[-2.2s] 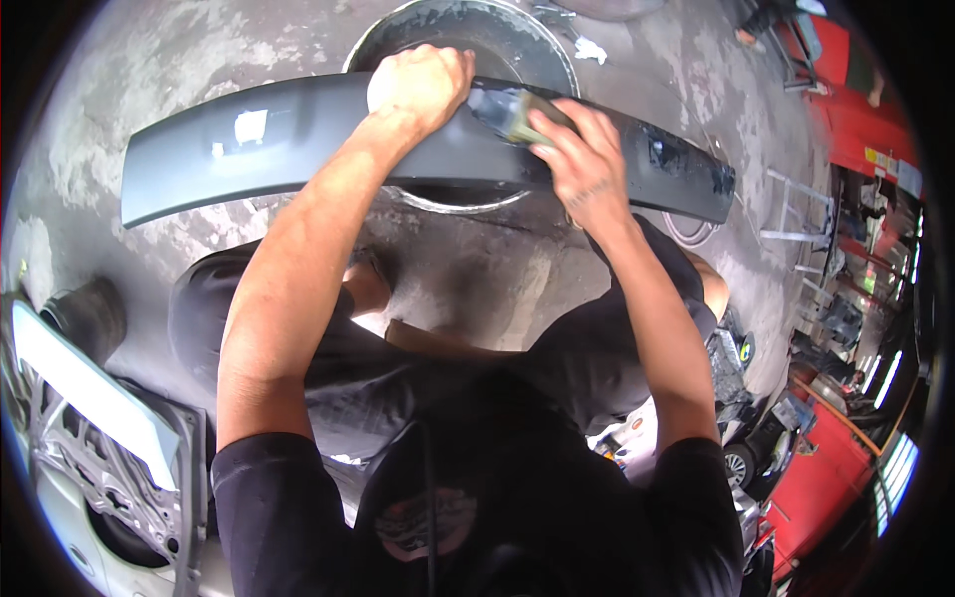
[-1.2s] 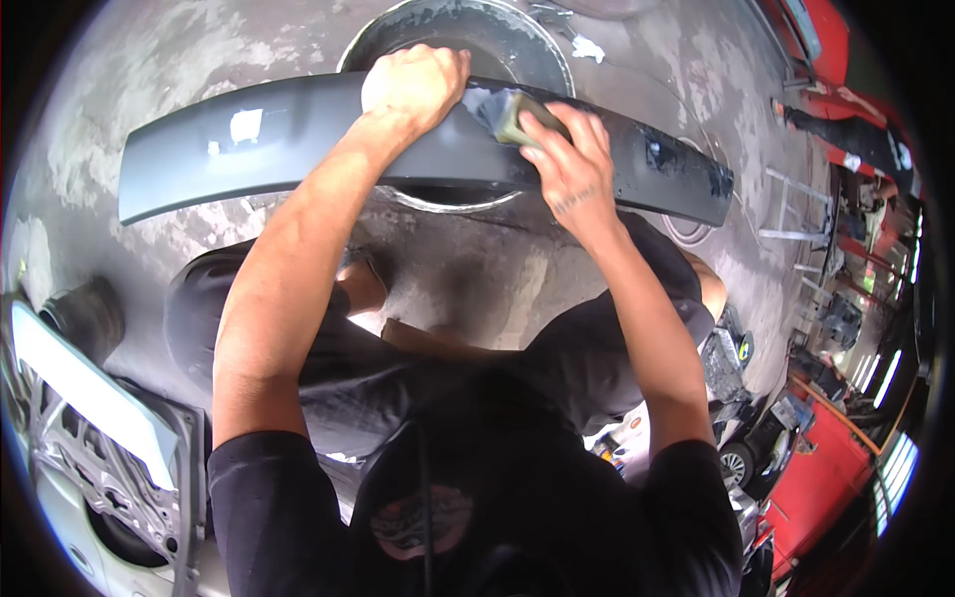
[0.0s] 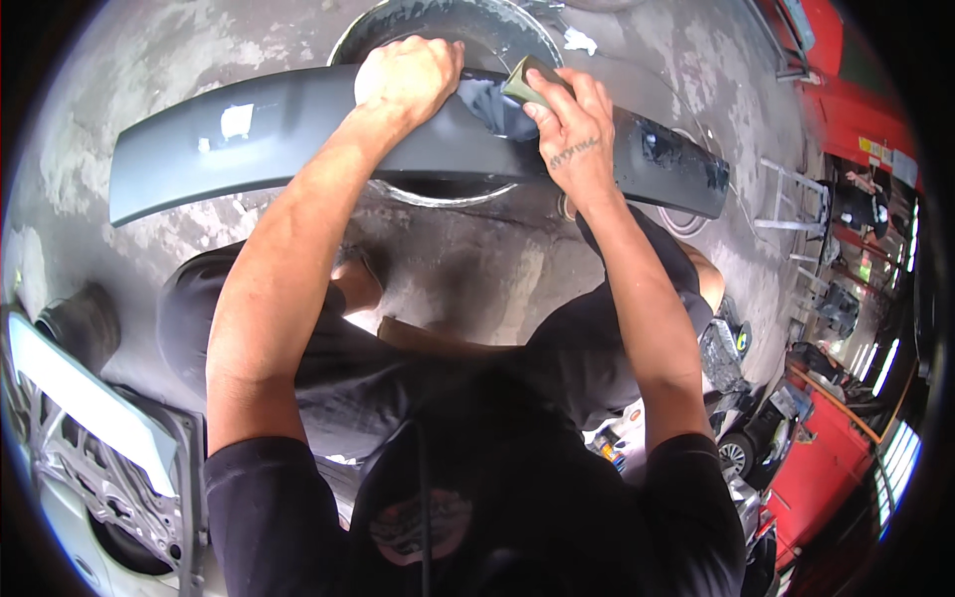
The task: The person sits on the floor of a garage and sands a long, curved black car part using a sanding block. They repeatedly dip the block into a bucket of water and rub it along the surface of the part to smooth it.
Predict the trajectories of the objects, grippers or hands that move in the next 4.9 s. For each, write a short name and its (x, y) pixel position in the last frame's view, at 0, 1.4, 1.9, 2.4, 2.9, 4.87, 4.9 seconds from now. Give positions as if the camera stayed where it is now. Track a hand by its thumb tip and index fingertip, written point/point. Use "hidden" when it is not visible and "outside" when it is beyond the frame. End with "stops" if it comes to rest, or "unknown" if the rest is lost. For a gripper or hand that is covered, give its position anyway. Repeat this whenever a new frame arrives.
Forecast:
long curved black car part: (445, 140) (445, 142) (447, 142) (452, 139) (450, 133) (441, 119) (437, 120)
olive green sanding block: hidden (525, 105) (545, 115) (493, 90) (598, 133) (592, 205) (587, 205)
left hand: (459, 51)/(434, 69) (458, 51)/(432, 67) (460, 49)/(432, 67) (458, 50)/(428, 68) (553, 200)/(563, 148) (109, 135)/(103, 148) (106, 135)/(98, 146)

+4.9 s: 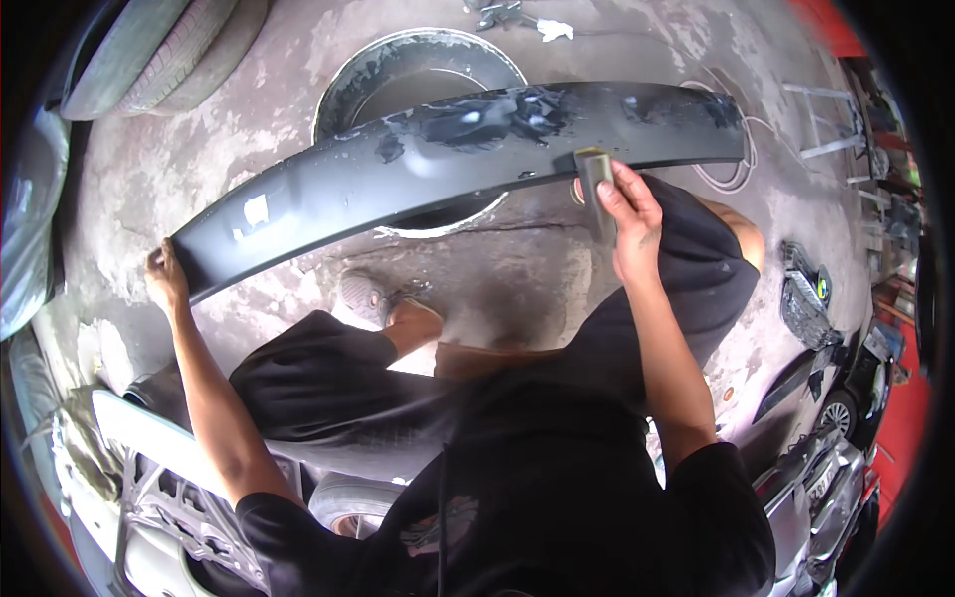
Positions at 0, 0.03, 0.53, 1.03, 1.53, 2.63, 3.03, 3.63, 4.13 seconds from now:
long curved black car part: (455, 149) (451, 151) (445, 162) (437, 170) (439, 167) (441, 168) (438, 169) (447, 164) (446, 171)
olive green sanding block: (597, 191) (592, 193) (516, 124) (461, 123) (511, 118) (476, 127) (458, 128) (533, 110) (478, 129)
left hand: (165, 236)/(163, 247) (162, 238)/(158, 246) (389, 130)/(373, 124) (386, 128)/(372, 131) (386, 127)/(373, 126) (389, 127)/(376, 127) (387, 128)/(376, 127) (386, 128)/(373, 128) (378, 127)/(369, 126)
right hand: (603, 185)/(605, 163) (593, 189)/(601, 166) (516, 153)/(502, 125) (479, 147)/(455, 119) (513, 146)/(497, 115) (492, 155)/(471, 126) (473, 158)/(453, 127) (545, 133)/(531, 104) (492, 158)/(473, 129)

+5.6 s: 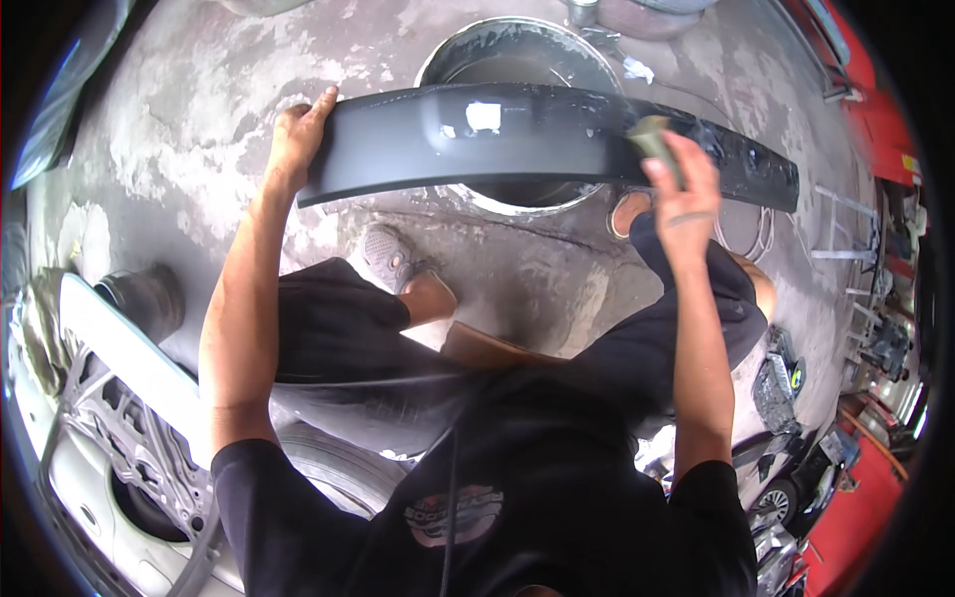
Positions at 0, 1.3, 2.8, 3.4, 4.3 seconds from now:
long curved black car part: (552, 134) (583, 142) (599, 138) (567, 138) (544, 118)
olive green sanding block: (655, 146) (464, 125) (467, 115) (433, 153) (508, 155)
left hand: (339, 90)/(325, 119) (355, 81)/(352, 106) (355, 83)/(349, 106) (355, 79)/(347, 105) (365, 85)/(354, 106)
right hand: (652, 161)/(665, 133) (478, 150)/(454, 125) (485, 139)/(465, 110) (452, 182)/(427, 149) (519, 178)/(502, 148)

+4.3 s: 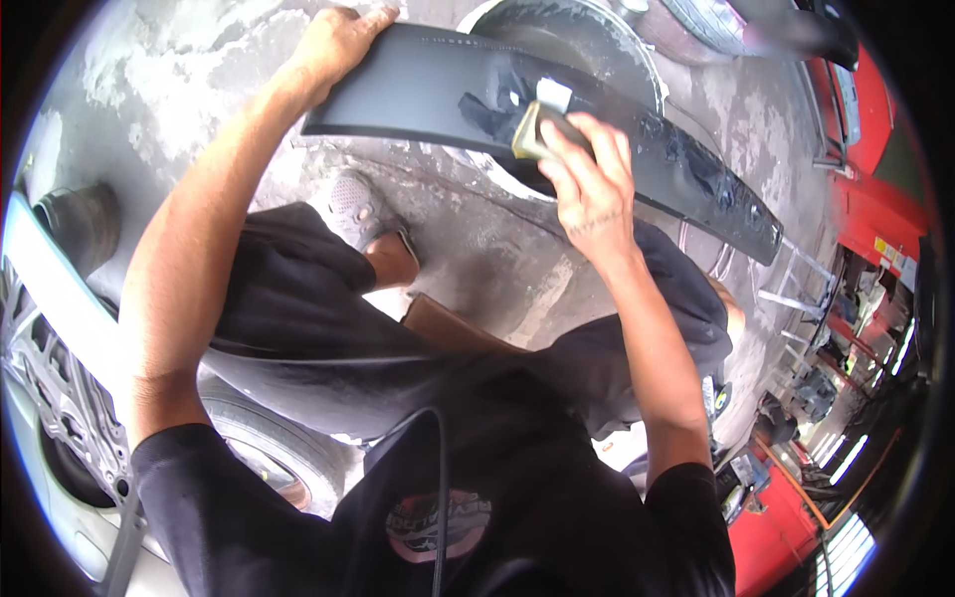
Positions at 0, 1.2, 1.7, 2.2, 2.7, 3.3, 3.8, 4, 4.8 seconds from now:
long curved black car part: (575, 101) (642, 150) (631, 150) (642, 153) (628, 148) (606, 105) (635, 148) (625, 106) (569, 157)
olive green sanding block: (542, 131) (538, 94) (529, 82) (548, 108) (524, 78) (582, 126) (547, 76) (592, 123) (602, 129)
right hand: (543, 158)/(541, 122) (543, 126)/(538, 91) (529, 115)/(524, 79) (549, 139)/(549, 102) (526, 107)/(522, 72) (578, 157)/(581, 123) (546, 105)/(548, 71) (590, 152)/(596, 121) (588, 151)/(591, 119)

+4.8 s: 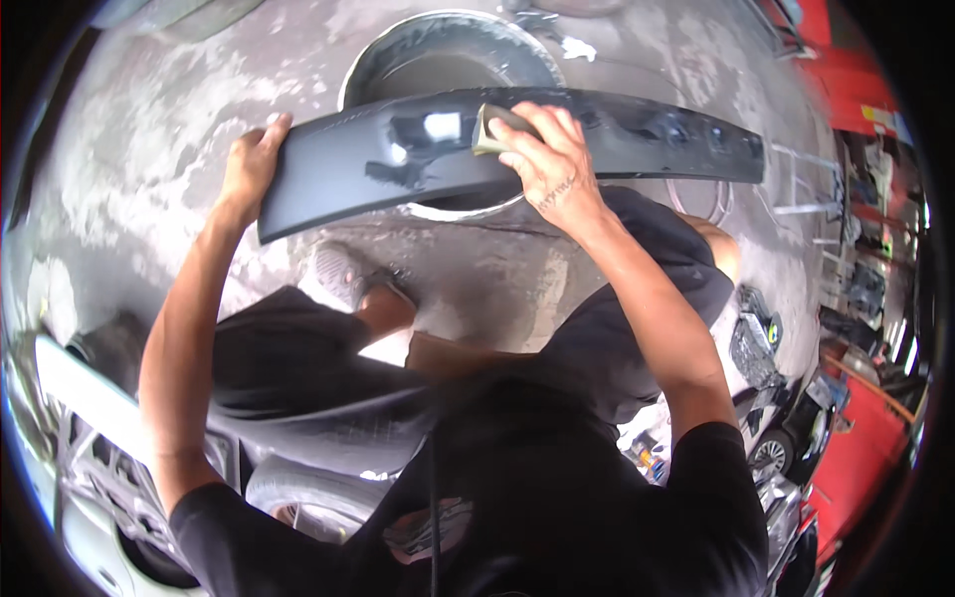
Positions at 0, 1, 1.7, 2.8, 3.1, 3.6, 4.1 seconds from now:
long curved black car part: (500, 164) (568, 140) (567, 137) (486, 165) (499, 161) (559, 138) (506, 170)
olive green sanding block: (498, 130) (449, 138) (438, 126) (472, 120) (504, 123) (430, 123) (505, 135)
right hand: (498, 155)/(481, 127) (467, 162)/(445, 136) (455, 151)/(433, 123) (480, 151)/(465, 117) (510, 156)/(497, 126) (448, 151)/(428, 123) (515, 158)/(501, 127)

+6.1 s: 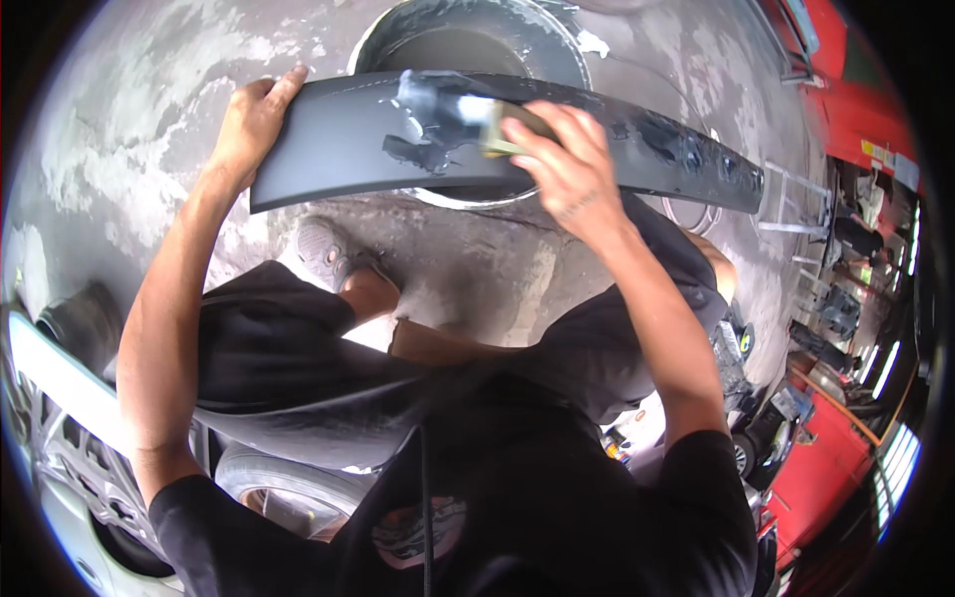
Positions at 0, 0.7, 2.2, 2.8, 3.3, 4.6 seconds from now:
long curved black car part: (515, 169) (509, 162) (546, 145) (534, 136) (585, 134) (571, 126)
olive green sanding block: (510, 130) (509, 124) (470, 48) (504, 56) (470, 106) (484, 101)
right hand: (518, 160)/(508, 126) (517, 152)/(504, 119) (473, 53)/(472, 41) (512, 69)/(501, 40) (481, 131)/(478, 104) (486, 126)/(482, 89)

